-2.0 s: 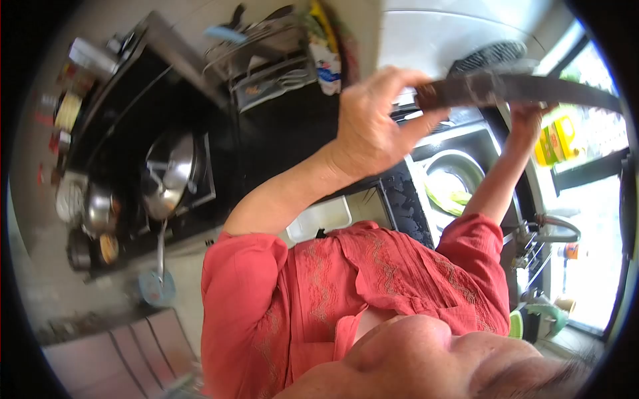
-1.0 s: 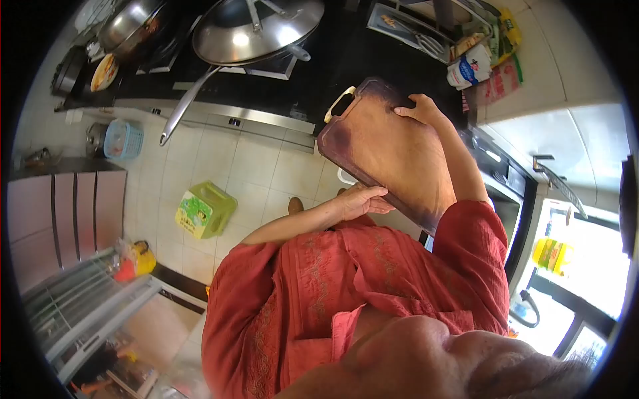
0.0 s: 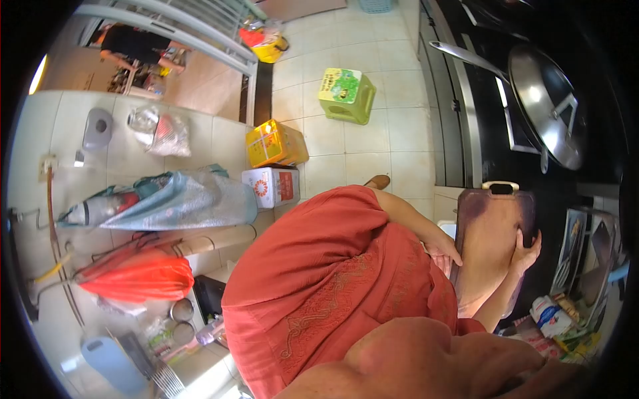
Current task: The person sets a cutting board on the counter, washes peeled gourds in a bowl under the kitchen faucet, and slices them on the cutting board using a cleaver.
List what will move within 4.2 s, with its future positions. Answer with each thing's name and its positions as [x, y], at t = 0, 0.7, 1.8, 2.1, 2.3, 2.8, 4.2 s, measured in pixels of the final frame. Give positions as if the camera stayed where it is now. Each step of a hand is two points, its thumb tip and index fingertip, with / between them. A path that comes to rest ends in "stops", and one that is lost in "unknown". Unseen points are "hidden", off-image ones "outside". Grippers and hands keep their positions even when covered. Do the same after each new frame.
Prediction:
wooden cutting board: [491, 249] [507, 235] [503, 252] [503, 255] [502, 255] [500, 254] [501, 247]
left hand: [460, 265]/[448, 272] [461, 226]/[452, 226] [460, 211]/[489, 199] [467, 211]/[503, 208] [469, 218]/[504, 216] [472, 207]/[503, 197] unknown
right hand: [520, 230]/[539, 229] [533, 226]/[549, 229] [514, 284]/[521, 289] [468, 335]/[475, 343] [444, 344]/[449, 352] [455, 318]/[462, 326] [471, 311]/[478, 316]

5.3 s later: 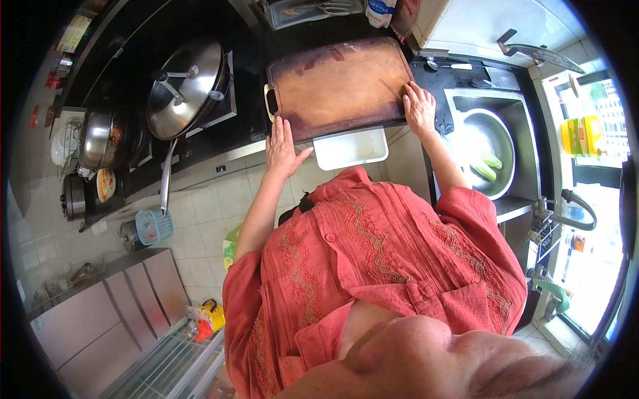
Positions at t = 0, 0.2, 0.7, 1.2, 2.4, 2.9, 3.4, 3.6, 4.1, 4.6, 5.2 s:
right hand: [405, 97]/[408, 85] [402, 94]/[406, 82] [356, 72]/[358, 56] [355, 77]/[356, 61] [466, 172]/[466, 171] [491, 169]/[494, 166] [494, 238]/[498, 236] [479, 263]/[483, 262] [490, 247]/[493, 245] [497, 234]/[502, 232] [483, 249]/[486, 249]

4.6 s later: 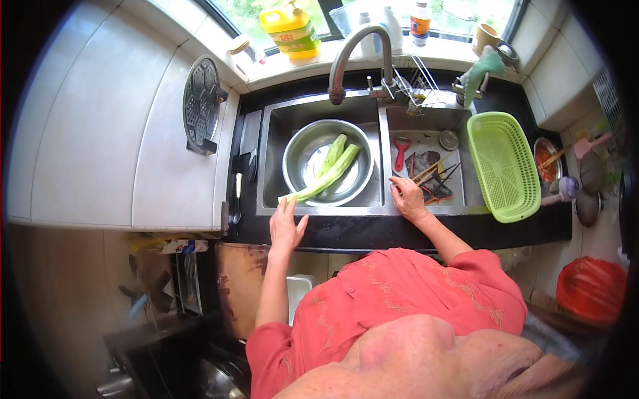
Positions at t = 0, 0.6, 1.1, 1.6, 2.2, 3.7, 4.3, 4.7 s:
long peeled gourd: [326, 181] [325, 179] [325, 177] [337, 144] [339, 128] [334, 121] [303, 111] [275, 121]
left hand: [302, 215]/[289, 199] [308, 201]/[306, 192] [302, 194]/[297, 191] [337, 139]/[332, 129] [342, 114]/[335, 119] [345, 98]/[345, 99] [324, 117]/[318, 116] [298, 128]/[291, 127]
right hand: [393, 187]/[392, 179] [409, 205]/[410, 200] [411, 194]/[411, 191] [389, 134]/[391, 124] [367, 85]/[368, 90] [334, 158]/[337, 147] [318, 150]/[321, 138] [328, 170]/[325, 168]

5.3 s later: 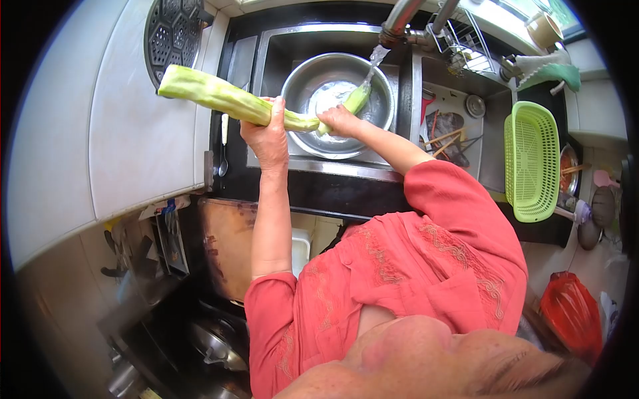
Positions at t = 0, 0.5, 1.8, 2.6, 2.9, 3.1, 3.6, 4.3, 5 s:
long peeled gourd: [243, 104] [290, 77] [373, 82] [359, 72] [352, 69] [359, 68] [351, 65] [354, 65] [395, 69]
short peeled gourd: [348, 106] [368, 89] [400, 81] [375, 76] [371, 69] [379, 79] [374, 71] [376, 76] [409, 68]
left hand: [281, 100]/[272, 100] [322, 84]/[313, 81] [392, 103]/[385, 91] [386, 74]/[375, 62] [376, 64]/[366, 55] [389, 67]/[380, 57] [379, 60]/[370, 50] [384, 67]/[378, 58] [409, 76]/[397, 65]
right hand: [329, 130]/[325, 123] [355, 81]/[361, 69] [389, 68]/[394, 64] [368, 64]/[377, 49] [382, 66]/[373, 52] [394, 75]/[372, 79] [388, 73]/[373, 75] [384, 94]/[379, 94] [379, 92]/[387, 71]

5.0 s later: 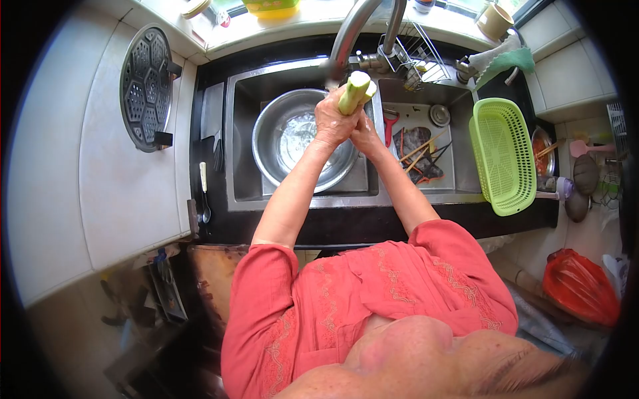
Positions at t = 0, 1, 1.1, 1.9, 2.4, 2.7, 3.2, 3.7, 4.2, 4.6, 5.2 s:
long peeled gourd: [351, 98] [249, 122] [235, 132] [235, 208] [227, 298] [245, 309] [245, 308] [243, 311] [245, 308] [244, 309] [238, 309]
short peeled gourd: [365, 94] [262, 101] [248, 110] [215, 205] [215, 313] [230, 316] [230, 318] [230, 318] [230, 317] [231, 317] [226, 314]
left hand: [365, 102]/[352, 94] [255, 99]/[239, 92] [239, 108]/[224, 101] [196, 225]/[186, 217] [208, 333]/[205, 324] [233, 343]/[233, 334] [240, 345]/[244, 333] [246, 342]/[239, 339] [238, 313]/[219, 318] [238, 314]/[223, 320] [238, 310]/[215, 318]
right hand: [341, 122]/[346, 101] [356, 68]/[357, 65] [347, 89]/[348, 86] [294, 145]/[282, 162] [208, 263]/[206, 252] [222, 288]/[215, 275] [228, 275]/[218, 269] [229, 280]/[220, 270] [229, 278]/[222, 272] [228, 276]/[222, 271] [236, 283]/[218, 279]

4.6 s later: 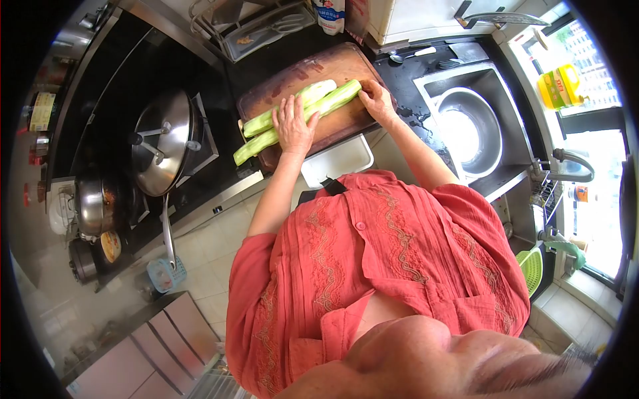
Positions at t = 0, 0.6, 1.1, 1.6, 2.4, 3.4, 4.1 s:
long peeled gourd: [300, 121] [298, 113] [293, 110] stops
short peeled gourd: [290, 108] [287, 102] [282, 96] stops
left hand: [317, 113]/[298, 97] [314, 112]/[297, 87] [310, 104]/[289, 83] unknown
right hand: [360, 92]/[359, 84] [358, 102]/[360, 82] [358, 101]/[357, 85] [355, 78]/[352, 65] [401, 123]/[398, 112] [445, 152]/[446, 142] [469, 123]/[470, 119]

